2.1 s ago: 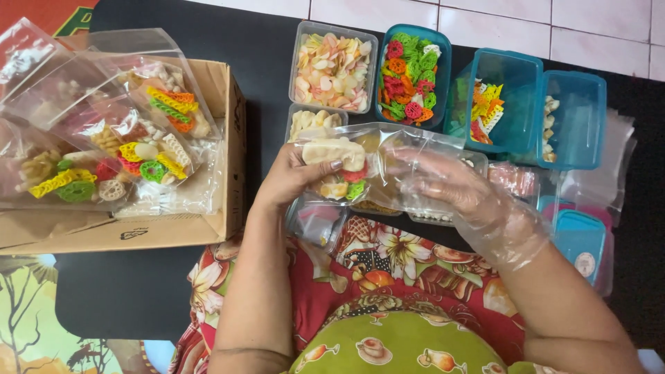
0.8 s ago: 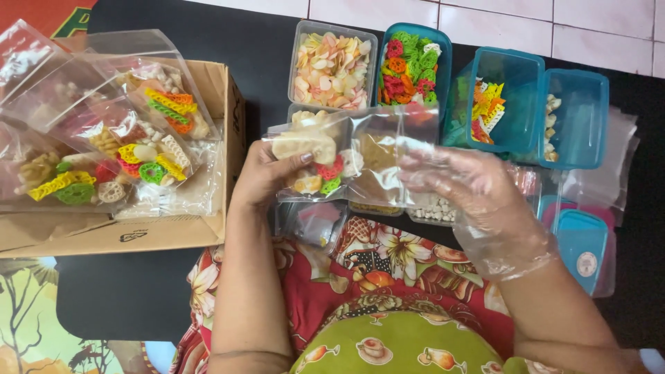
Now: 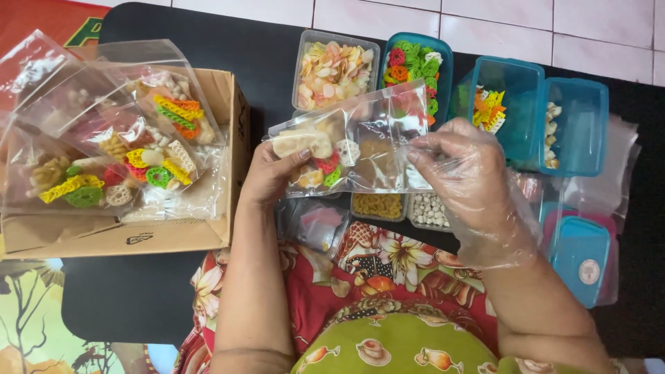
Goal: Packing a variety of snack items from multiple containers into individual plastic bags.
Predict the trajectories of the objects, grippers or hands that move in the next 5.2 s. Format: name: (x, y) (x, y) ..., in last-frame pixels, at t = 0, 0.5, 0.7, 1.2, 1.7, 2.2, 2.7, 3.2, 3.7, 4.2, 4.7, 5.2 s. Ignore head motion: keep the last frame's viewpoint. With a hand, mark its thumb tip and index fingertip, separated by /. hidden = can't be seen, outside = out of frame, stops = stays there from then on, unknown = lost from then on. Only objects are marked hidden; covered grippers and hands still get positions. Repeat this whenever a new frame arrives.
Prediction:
clear zip bag with mixed snacks: (353, 143) (356, 145) (358, 148) (356, 149) (330, 118) (335, 118) (334, 113) (312, 95) (319, 101) (322, 109) (330, 115) (340, 122)
left hand: (305, 156)/(304, 147) (315, 154)/(309, 137) (314, 154)/(310, 141) (308, 153)/(304, 142) (277, 141)/(273, 129) (281, 135)/(276, 129) (280, 136)/(275, 129) (261, 127)/(258, 119) (265, 135)/(261, 123) (276, 140)/(273, 123) (280, 140)/(277, 124) (285, 141)/(280, 131)
right hand: (412, 159)/(412, 148) (413, 161)/(412, 164) (413, 156)/(412, 160) (424, 153)/(425, 150) (476, 110)/(474, 107) (424, 103)/(423, 98) (438, 95)/(436, 93) (450, 88)/(446, 88) (435, 124)/(431, 121) (495, 148)/(492, 145) (561, 143)/(561, 141) (466, 123)/(478, 115)

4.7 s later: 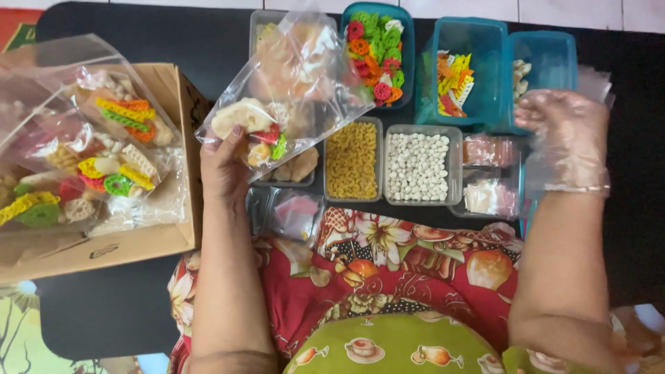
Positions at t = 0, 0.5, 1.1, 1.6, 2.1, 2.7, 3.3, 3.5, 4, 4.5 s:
clear zip bag with mixed snacks: (289, 99) (302, 106) (302, 107) (303, 106) (305, 110) (307, 115) (306, 112) (307, 113) stops
yellow lattice snack stick: hidden hidden (453, 55) (451, 57) (451, 52) (454, 71) (459, 65) (467, 64) hidden hidden
left hand: (239, 132)/(235, 116) (245, 134)/(240, 123) (247, 133)/(246, 118) (248, 132)/(244, 120) (250, 134)/(246, 126) (253, 134)/(247, 127) stops
right hand: (536, 98)/(536, 95) (441, 89)/(453, 79) (451, 73)/(460, 62) (451, 72)/(463, 69) (437, 77)/(448, 71) (449, 56)/(454, 60) (462, 59)/(454, 47) (467, 38)/(460, 43) (436, 51)/(435, 51) (441, 66)/(447, 59)

